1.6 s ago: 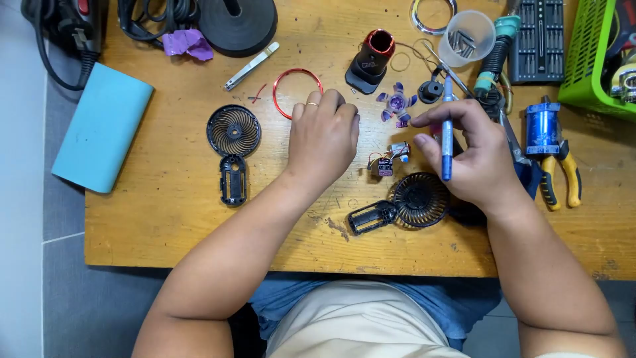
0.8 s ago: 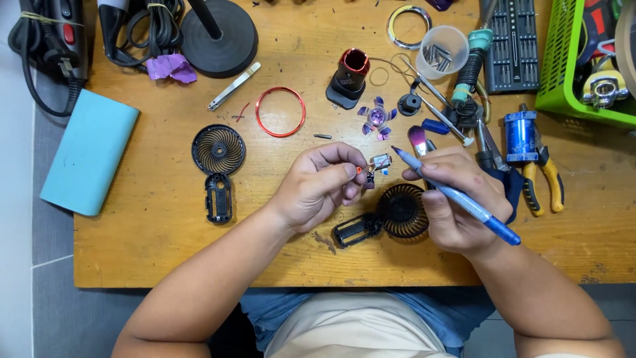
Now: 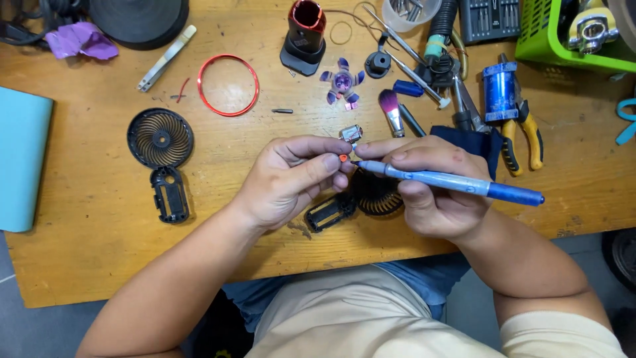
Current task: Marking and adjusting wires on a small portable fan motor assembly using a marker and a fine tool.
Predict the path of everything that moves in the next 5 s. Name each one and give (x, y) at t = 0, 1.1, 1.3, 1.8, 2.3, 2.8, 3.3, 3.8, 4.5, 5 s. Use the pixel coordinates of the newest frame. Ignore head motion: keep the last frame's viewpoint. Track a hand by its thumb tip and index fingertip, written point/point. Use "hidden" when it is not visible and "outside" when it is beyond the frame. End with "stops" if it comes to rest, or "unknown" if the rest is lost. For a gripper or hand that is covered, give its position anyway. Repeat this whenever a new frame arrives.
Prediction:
blue marker pen: (449, 182) (438, 191) (435, 193) (438, 188) (439, 187) (441, 196) (434, 198) (433, 200) (437, 197) (439, 196)
small orange button cap: (344, 158) (349, 167) (349, 165) (354, 169) (349, 166) (349, 164) (349, 166) stops
left hand: (333, 166)/(346, 149) (342, 173)/(354, 159) (341, 173)/(354, 157) (346, 175)/(357, 162) (343, 172)/(353, 159) (340, 168)/(352, 156) (341, 170)/(353, 159) (342, 172)/(355, 159) stops
right hand: (406, 183)/(394, 159) (393, 190)/(385, 169) (390, 190)/(382, 168) (385, 185)/(381, 166) (386, 186)/(382, 163) (390, 192)/(386, 169) stops

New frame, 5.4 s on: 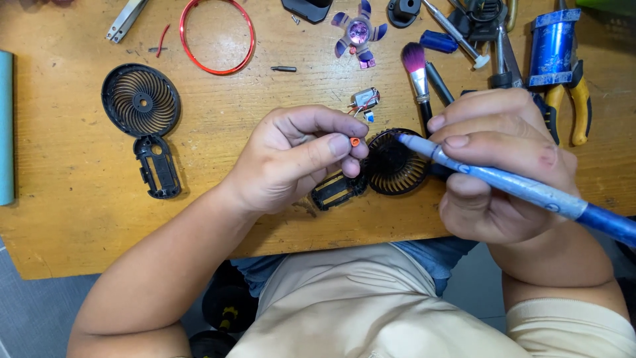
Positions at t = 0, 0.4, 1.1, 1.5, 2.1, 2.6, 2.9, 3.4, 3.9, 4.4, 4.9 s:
blue marker pen: (517, 186) (509, 175) (503, 156) (503, 133) (491, 124) (490, 122) (490, 123) (391, 143) (378, 142) stops
fan motor assembly with wires: (364, 105) (364, 105) (364, 105) (364, 105) (364, 105) (364, 105) (364, 105) (364, 105) (343, 117) stops
left hand: (342, 147)/(360, 131) (344, 152)/(360, 132) (348, 137)/(358, 122) (345, 139)/(359, 126) (349, 139)/(364, 125) (349, 145)/(363, 132) (350, 146)/(362, 130) (337, 155)/(321, 129) (340, 152)/(333, 105) (340, 146)/(344, 107) (340, 148)/(333, 122)
right hand: (464, 175)/(459, 147) (452, 169)/(447, 134) (456, 154)/(453, 121) (457, 129)/(456, 101) (437, 119)/(433, 91) (435, 117)/(431, 91) (449, 117)/(441, 92) (357, 147)/(366, 138) (349, 147)/(356, 138) (354, 138)/(362, 128) (357, 136)/(358, 129)

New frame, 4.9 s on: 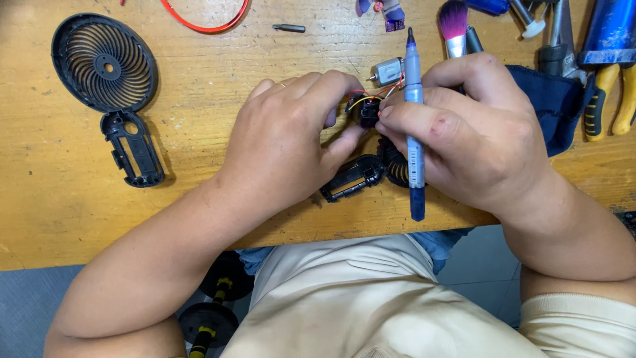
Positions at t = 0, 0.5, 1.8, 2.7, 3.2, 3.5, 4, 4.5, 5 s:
blue marker pen: (414, 124) (411, 125) (422, 119) (412, 121) (410, 129) (418, 122) (403, 125) (446, 112) (448, 111)
small orange button cap: (380, 113) (377, 114) (371, 111) (375, 119) (368, 125) (368, 125) (368, 124) (388, 117) (391, 111)
left hand: (357, 131)/(352, 99) (358, 132)/(351, 100) (356, 135)/(350, 102) (355, 136)/(348, 104) (357, 135)/(347, 104) (357, 135)/(347, 104) (359, 136)/(356, 94) (362, 131)/(343, 109) (354, 129)/(360, 92)
right hand: (384, 119)/(387, 110) (379, 120)/(385, 108) (384, 118)/(394, 110) (373, 130)/(385, 119) (371, 139)/(384, 122) (376, 132)/(392, 117) (367, 133)/(377, 121) (385, 121)/(425, 102) (387, 117)/(429, 93)

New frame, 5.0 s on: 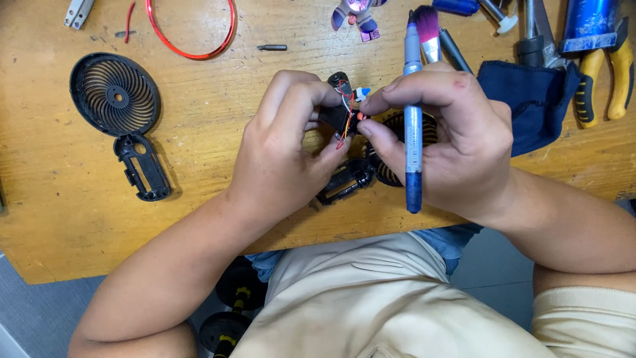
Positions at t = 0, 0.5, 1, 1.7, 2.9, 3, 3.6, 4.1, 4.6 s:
blue marker pen: (413, 112) (406, 124) (401, 130) (400, 145) (401, 144) (398, 143) (385, 143) (488, 28) (458, 9)
small orange button cap: (361, 116) (357, 121) (363, 113) (352, 115) hidden hidden hidden (337, 112) (332, 102)
fan motor assembly with wires: (343, 107) (341, 115) (348, 113) (342, 115) (351, 131) (352, 130) (348, 125) (337, 110) (330, 100)
left hand: (336, 135)/(334, 101) (334, 137)/(331, 119) (346, 144)/(336, 115) (335, 138)/(325, 118) (336, 150)/(340, 128) (336, 152)/(337, 124) (339, 145)/(335, 124) (331, 136)/(317, 108) (341, 128)/(318, 112)
right hand: (359, 122)/(393, 97) (359, 124)/(381, 101) (367, 121)/(377, 110) (370, 140)/(373, 113) (364, 147)/(374, 129) (365, 145)/(372, 127) (378, 149)/(357, 137) (506, 33)/(470, 3) (492, 22)/outside

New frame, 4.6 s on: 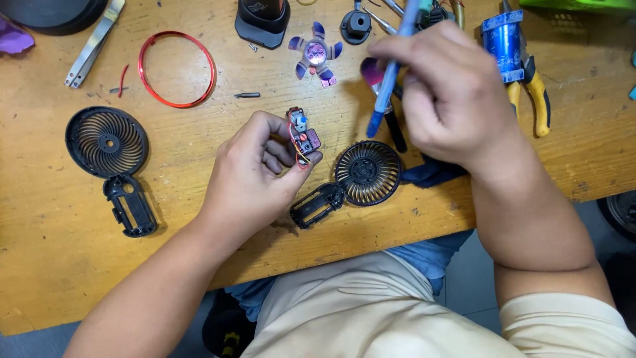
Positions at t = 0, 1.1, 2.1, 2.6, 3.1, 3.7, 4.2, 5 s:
blue marker pen: (393, 62) (445, 56) (393, 180) (425, 103) (389, 88) stops
blue marker cap: hidden (407, 57) (321, 180) (381, 58) (361, 60) stops
small orange button cap: (303, 137) hidden (304, 148) (304, 148) (304, 148) (306, 145) (311, 150) (312, 143)
dark blue cloth: (435, 171) (435, 171) (435, 171) (435, 171) (455, 142) (630, 87) (540, 117) (540, 117)
left hand: (313, 158)/(292, 146) (281, 155)/(263, 115) (324, 193)/(332, 173) (246, 147)/(244, 113) (288, 171)/(281, 131) (306, 170)/(284, 140) (306, 168)/(291, 150) (307, 160)/(294, 138)
right hand: (418, 70)/(374, 52) (408, 72)/(422, 41) (353, 214)/(328, 185) (415, 102)/(394, 70) (475, 130)/(483, 88) outside (441, 117)/(429, 87) (320, 108)/(306, 97)

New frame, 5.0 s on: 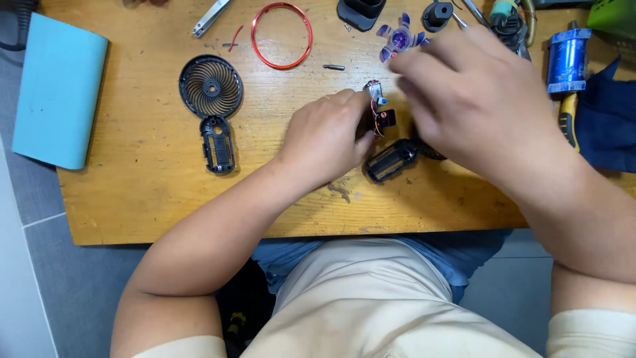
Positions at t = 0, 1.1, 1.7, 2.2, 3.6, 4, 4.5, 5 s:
metal tweezers: hidden (475, 79) (443, 119) (428, 136) (431, 138) (432, 139) (434, 133) (437, 132)
left hand: (371, 134)/(362, 113) (370, 138)/(358, 124) (374, 138)/(362, 125) (380, 135)/(358, 127) (381, 137)/(358, 129) (382, 137)/(359, 130) stops
right hand: (407, 77)/(398, 64) (463, 84)/(468, 58) (421, 117)/(417, 102) (403, 128)/(405, 114) (407, 126)/(407, 114) (405, 127)/(409, 115) (409, 123)/(410, 111) (413, 122)/(408, 115)

